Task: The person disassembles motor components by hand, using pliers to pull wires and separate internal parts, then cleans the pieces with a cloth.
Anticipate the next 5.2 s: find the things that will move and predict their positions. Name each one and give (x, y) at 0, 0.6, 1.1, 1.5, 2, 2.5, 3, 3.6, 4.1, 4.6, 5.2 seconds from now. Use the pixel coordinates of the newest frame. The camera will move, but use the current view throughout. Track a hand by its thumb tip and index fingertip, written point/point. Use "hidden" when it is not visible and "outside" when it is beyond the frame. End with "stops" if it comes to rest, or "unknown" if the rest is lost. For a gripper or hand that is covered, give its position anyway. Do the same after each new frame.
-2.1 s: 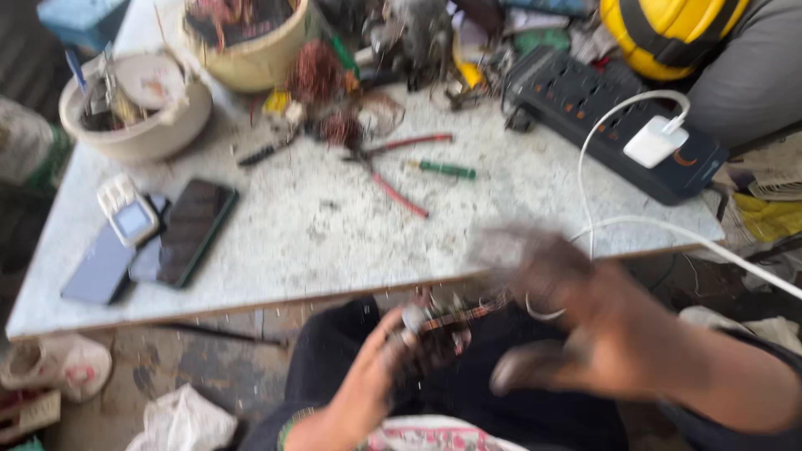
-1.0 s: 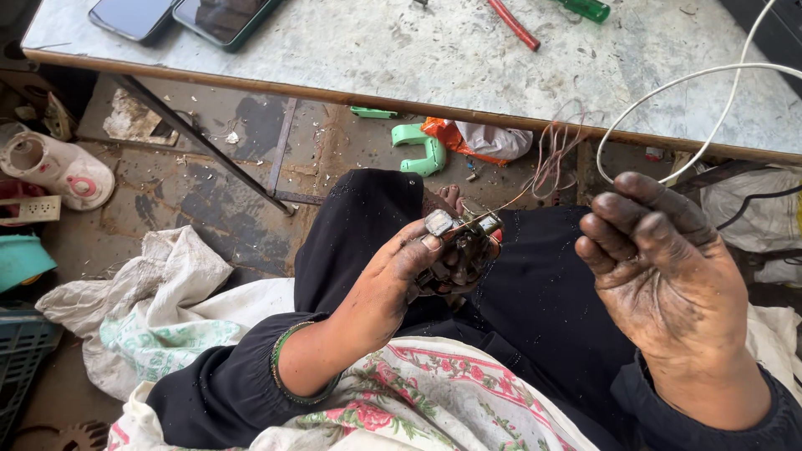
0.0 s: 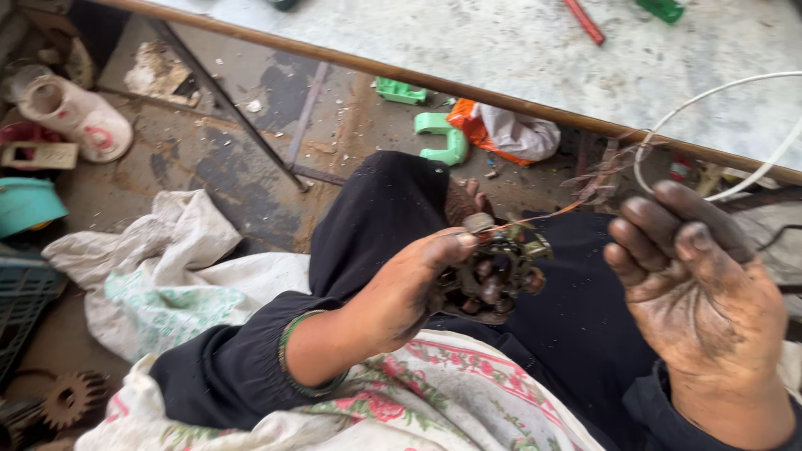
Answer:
small motor stator with copper wire: (491, 263) (479, 262) (477, 264) (475, 262) (475, 257) (480, 213) (472, 205) (447, 202) (411, 208) (414, 202) (435, 199)
left hand: (466, 237)/(505, 248) (449, 233)/(477, 249) (448, 235)/(479, 250) (447, 234)/(483, 246) (451, 226)/(490, 243) (519, 268)/(506, 204) (511, 254)/(498, 197) (468, 235)/(467, 210) (424, 229)/(430, 205) (436, 233)/(438, 202) (469, 240)/(460, 189)
right hand: (697, 248)/(671, 211) (674, 255)/(675, 184) (732, 220)/(679, 168) (693, 226)/(689, 176) (684, 231)/(658, 167) (578, 284)/(555, 208) (569, 280)/(542, 211) (607, 21)/outside (790, 50)/(633, 13) (690, 200)/(551, 157) (555, 249)/(506, 182)

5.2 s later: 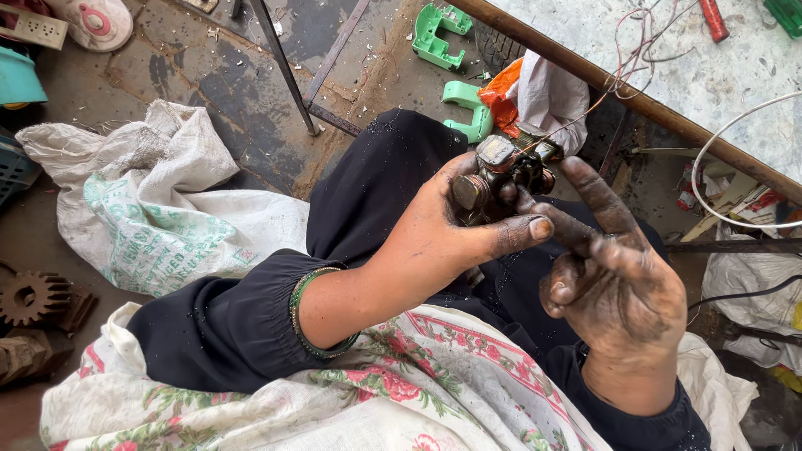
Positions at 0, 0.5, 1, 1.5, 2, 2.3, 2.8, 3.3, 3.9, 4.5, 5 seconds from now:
small motor stator with copper wire: (501, 175) (495, 163) (483, 164) (513, 176) (510, 177) (508, 175) (511, 176) (515, 180) (525, 185) (565, 209) (584, 212)
left hand: (537, 229)/(527, 169) (528, 204)/(517, 173) (524, 208)/(510, 163) (554, 243)/(544, 177) (548, 229)/(545, 188) (548, 223)/(545, 185) (547, 220)/(546, 178) (550, 214)/(553, 194) (566, 229)/(557, 195) (599, 272)/(593, 231) (617, 278)/(609, 235)
right hand: (621, 255)/(572, 172) (668, 215)/(662, 128) (717, 214)/(750, 65) (622, 277)/(618, 127) (589, 258)/(590, 153) (585, 252)/(578, 175) (578, 257)/(589, 168) (592, 281)/(617, 174) (568, 335)/(652, 190) (638, 328)/(699, 232) (638, 324)/(677, 240)

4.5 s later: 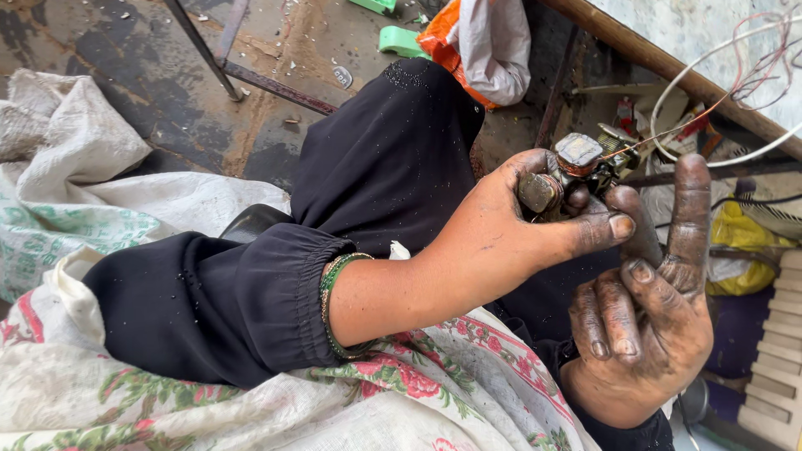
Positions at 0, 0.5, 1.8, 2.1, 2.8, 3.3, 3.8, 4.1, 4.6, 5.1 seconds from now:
small motor stator with copper wire: (571, 170) (588, 172) (580, 170) (574, 168) (583, 174) (584, 175) (585, 177) (581, 167) (564, 165) (571, 148)
left hand: (614, 230)/(597, 190) (627, 235)/(610, 194) (629, 223)/(616, 195) (628, 214)/(617, 195) (619, 240)/(602, 201) (630, 244)/(615, 201) (618, 246)/(603, 204) (613, 229)/(604, 192) (602, 217)/(599, 186) (636, 221)/(603, 164)
right hand: (648, 280)/(689, 185) (646, 277)/(670, 194) (646, 274)/(660, 200) (647, 268)/(667, 202) (665, 270)/(672, 195) (675, 272)/(675, 204) (735, 290)/(693, 183) outside/(750, 196) outside outside/(692, 193)

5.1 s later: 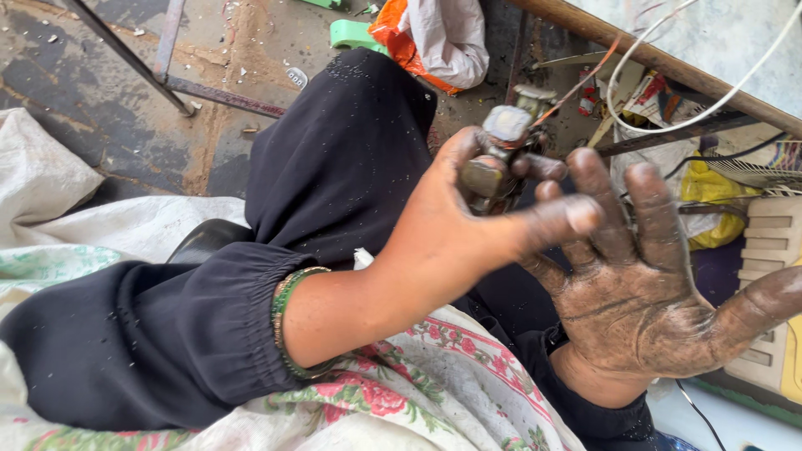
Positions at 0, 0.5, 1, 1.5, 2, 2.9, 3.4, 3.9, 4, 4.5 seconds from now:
small motor stator with copper wire: (504, 148) (513, 122) (501, 120) (466, 121) (471, 136) (490, 136) (492, 132) (505, 138) (504, 139) (492, 136)
left hand: (571, 220)/(541, 160) (582, 235)/(531, 138) (572, 219)/(514, 136) (536, 169)/(494, 127) (540, 177)/(500, 133) (559, 201)/(516, 126) (554, 202)/(512, 128) (558, 219)/(521, 149) (560, 220)/(522, 149) (553, 203)/(513, 137)
right hand: outside/(634, 179) (758, 279)/(572, 202) (740, 255)/(566, 190) (736, 293)/(677, 275) (765, 251)/(744, 140) (620, 239)/(620, 165) (608, 248)/(583, 154) (586, 254)/(572, 169) (586, 252)/(570, 172) (613, 240)/(564, 163)

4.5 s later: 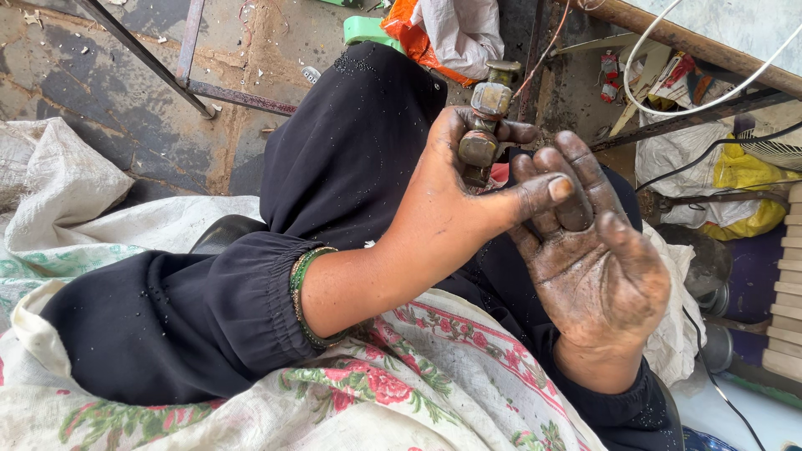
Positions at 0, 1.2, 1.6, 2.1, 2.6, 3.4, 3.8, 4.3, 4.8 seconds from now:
small motor stator with copper wire: (489, 120) (514, 133) (527, 145) (493, 133) (478, 132) (451, 138) (435, 127) (446, 129) (485, 153)
left hand: (553, 188)/(512, 121) (563, 210)/(533, 152) (570, 202)/(549, 160) (547, 182)/(525, 138) (525, 169)/(500, 134) (481, 170)/(474, 133) (447, 159)/(444, 128) (463, 162)/(461, 130) (509, 182)/(503, 157)
right hand: (619, 226)/(569, 147) (658, 227)/(583, 163) (595, 239)/(579, 160) (607, 216)/(600, 142) (727, 183)/(745, 116) outside outside outside (647, 278)/(660, 260)

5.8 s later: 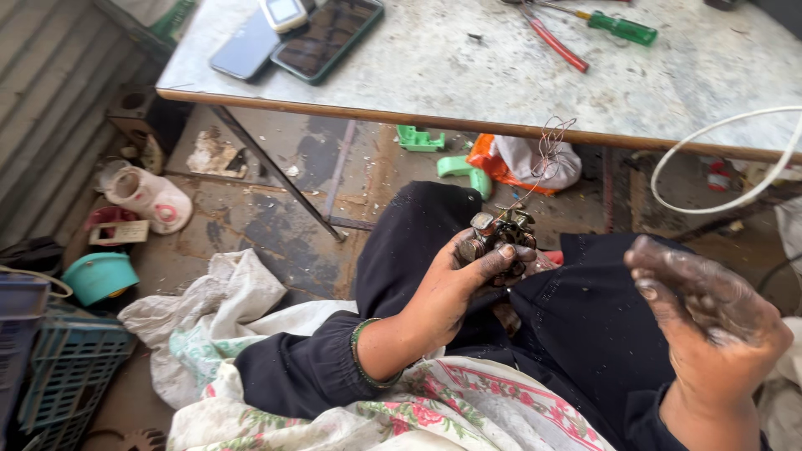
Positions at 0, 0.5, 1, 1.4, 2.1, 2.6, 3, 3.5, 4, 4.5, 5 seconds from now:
small motor stator with copper wire: (499, 239) (458, 243) (396, 257) (369, 255) (354, 229) (318, 234) (320, 204) (402, 35) (418, 40) (421, 54) (413, 55)
left hand: (506, 251)/(519, 239) (466, 253)/(477, 236) (405, 270)/(416, 250) (376, 270)/(382, 250) (345, 259)/(347, 246) (321, 244)/(323, 230) (326, 210)/(318, 195) (412, 49)/(398, 36) (436, 47)/(429, 44) (439, 61)/(432, 54) (433, 65)/(424, 56)
right hand: (650, 283)/(668, 268) (598, 302)/(612, 265) (530, 314)/(561, 247) (510, 267)/(524, 207) (362, 287)/(296, 257) outside outside (555, 35)/(524, 18) (546, 47)/(517, 31) (543, 45)/(524, 18) (549, 31)/outside

